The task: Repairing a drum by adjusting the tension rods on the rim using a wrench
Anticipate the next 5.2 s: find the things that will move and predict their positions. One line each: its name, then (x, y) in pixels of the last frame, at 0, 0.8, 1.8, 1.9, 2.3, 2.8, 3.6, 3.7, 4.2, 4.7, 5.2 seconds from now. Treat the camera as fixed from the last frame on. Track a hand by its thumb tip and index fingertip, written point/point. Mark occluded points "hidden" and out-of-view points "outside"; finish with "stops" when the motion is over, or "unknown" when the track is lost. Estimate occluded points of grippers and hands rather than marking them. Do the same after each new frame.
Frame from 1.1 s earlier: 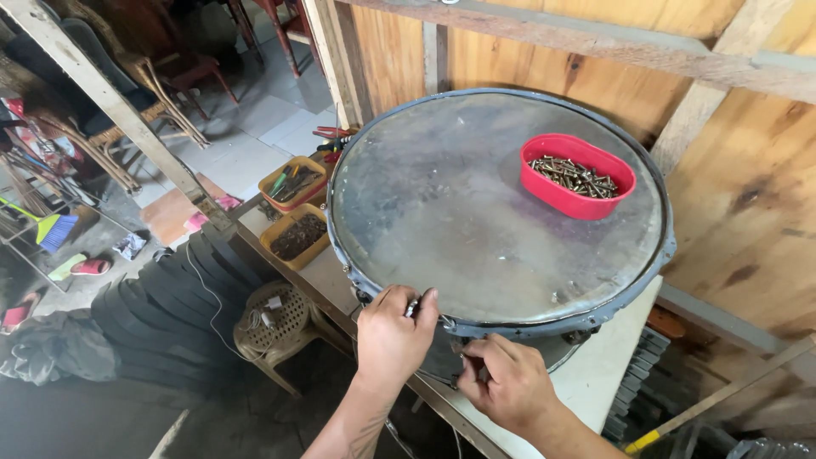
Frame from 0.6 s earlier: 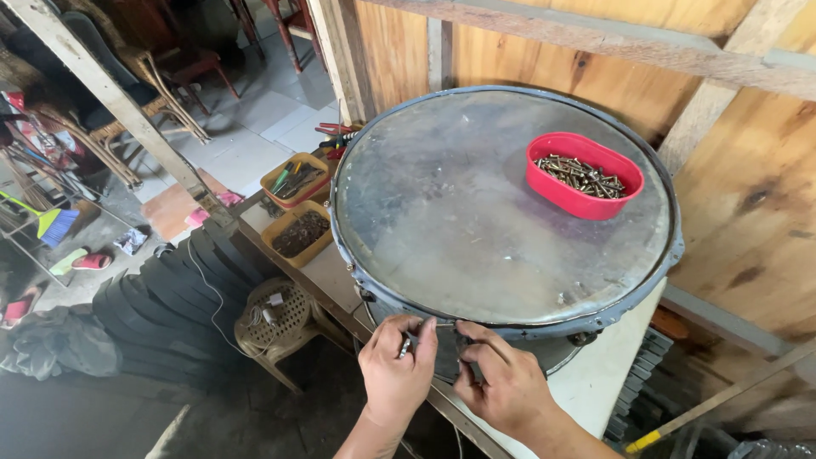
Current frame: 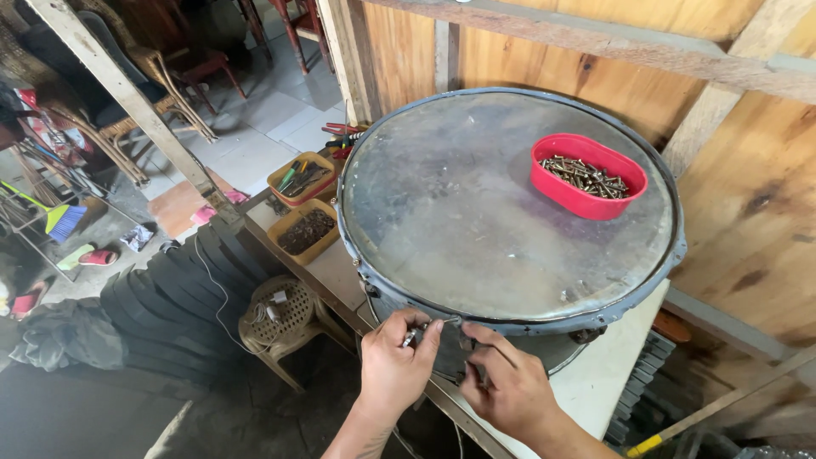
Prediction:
small metal socket wrench: (412, 337) (437, 337) (415, 378) (416, 382) (428, 383) (444, 389) (443, 387) (446, 392) (479, 433) (439, 386) (439, 392)
metal tension rod: (447, 321) (451, 323) (445, 369) (447, 369) (466, 371) (485, 375) (479, 380) (479, 385) (474, 371) (466, 354) (544, 241)
left hand: (438, 325)/(423, 322) (436, 333)/(434, 331) (440, 379)/(440, 374) (445, 376)/(442, 379) (457, 380)/(456, 380) (471, 385)/(473, 381) (465, 387)/(467, 383) (468, 389)/(470, 385) (495, 418)/(497, 419) (457, 369)/(453, 358) (464, 381)/(457, 358)
right hand: (474, 365)/(474, 365) (462, 355)/(445, 357) (448, 378)/(461, 381) (452, 377)/(463, 383) (496, 368)/(480, 362) (499, 375)/(492, 358) (490, 384)/(488, 373) (493, 374)/(496, 392) (527, 330)/(486, 335) (556, 368)/(525, 344) (567, 252)/(573, 236)

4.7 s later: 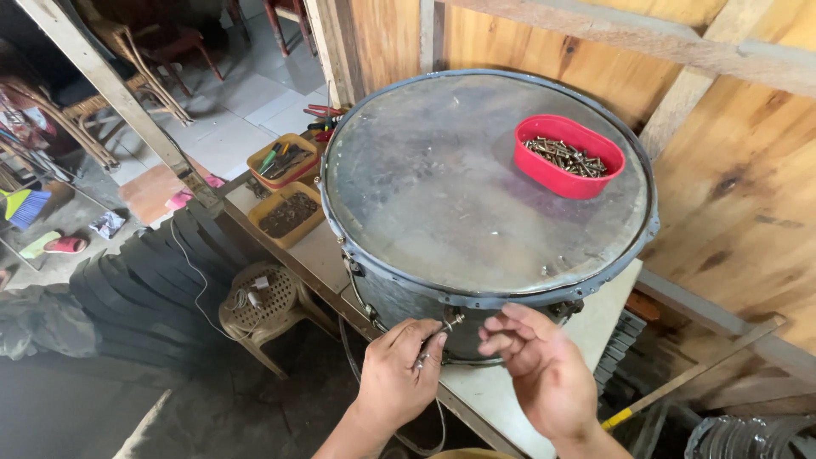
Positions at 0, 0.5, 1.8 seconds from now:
small metal socket wrench: (423, 353) (423, 361) (378, 329)
metal tension rod: (450, 323) (526, 215) hidden
large drum with blue-grey rim: (487, 204) (487, 204) (518, 222)
left hand: (441, 336)/(437, 327) (448, 350)/(441, 329) (399, 346)/(398, 322)
right hand: (535, 333)/(506, 311) (547, 225)/(553, 211) (534, 385)/(588, 333)

